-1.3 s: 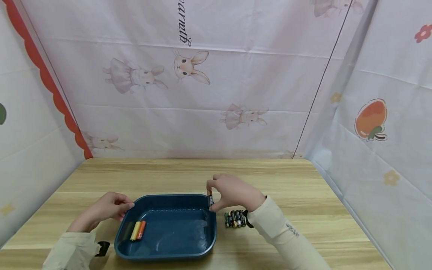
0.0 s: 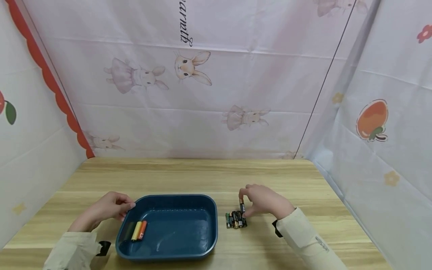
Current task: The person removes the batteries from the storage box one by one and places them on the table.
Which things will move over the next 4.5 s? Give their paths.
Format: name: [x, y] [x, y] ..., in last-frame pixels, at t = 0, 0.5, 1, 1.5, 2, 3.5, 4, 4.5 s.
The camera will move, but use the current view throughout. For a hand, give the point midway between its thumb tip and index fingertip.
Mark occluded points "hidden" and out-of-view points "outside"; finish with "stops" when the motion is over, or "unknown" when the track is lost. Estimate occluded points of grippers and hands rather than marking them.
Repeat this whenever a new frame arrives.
black and copper battery: [242, 206] [251, 217] stops
right hand: [240, 209] [249, 218] [249, 222] stops

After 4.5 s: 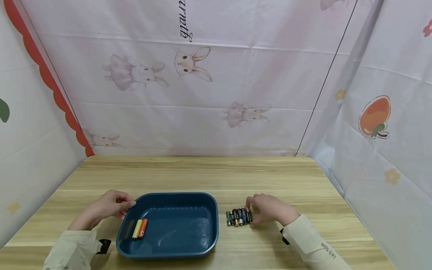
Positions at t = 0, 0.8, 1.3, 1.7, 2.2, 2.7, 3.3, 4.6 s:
right hand: [247, 218] [213, 194] [173, 191] [147, 202] [141, 220] [140, 232] [138, 234] [148, 229]

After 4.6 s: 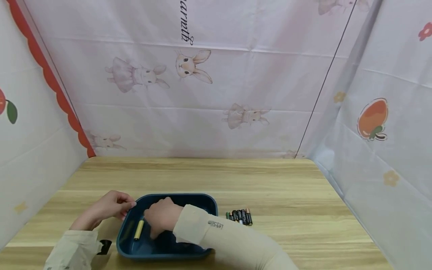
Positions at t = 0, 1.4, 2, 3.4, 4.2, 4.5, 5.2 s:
orange battery: hidden [198, 197] [227, 195] [252, 215] stops
right hand: [147, 228] [195, 200] [224, 197] [248, 217] [248, 219] [247, 218] [234, 202]

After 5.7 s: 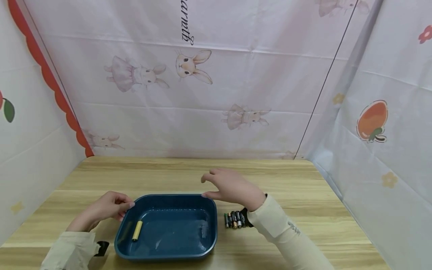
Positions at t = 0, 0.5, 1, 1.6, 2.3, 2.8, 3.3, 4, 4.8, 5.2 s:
yellow battery: [138, 230] [138, 230] [138, 230] [138, 230] [138, 230] [136, 234] [140, 232] [145, 230] [162, 215] [176, 207]
right hand: [199, 190] [166, 188] [143, 198] [143, 218] [134, 236] [134, 235] [133, 230] [144, 230] [159, 218] [173, 210]

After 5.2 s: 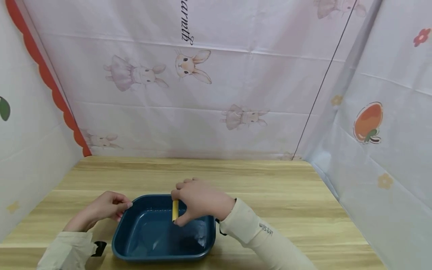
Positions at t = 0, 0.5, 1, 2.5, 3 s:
yellow battery: [175, 210] [195, 199] [217, 196] [254, 216] hidden
right hand: [173, 213] [193, 202] [214, 199] [251, 217] unknown

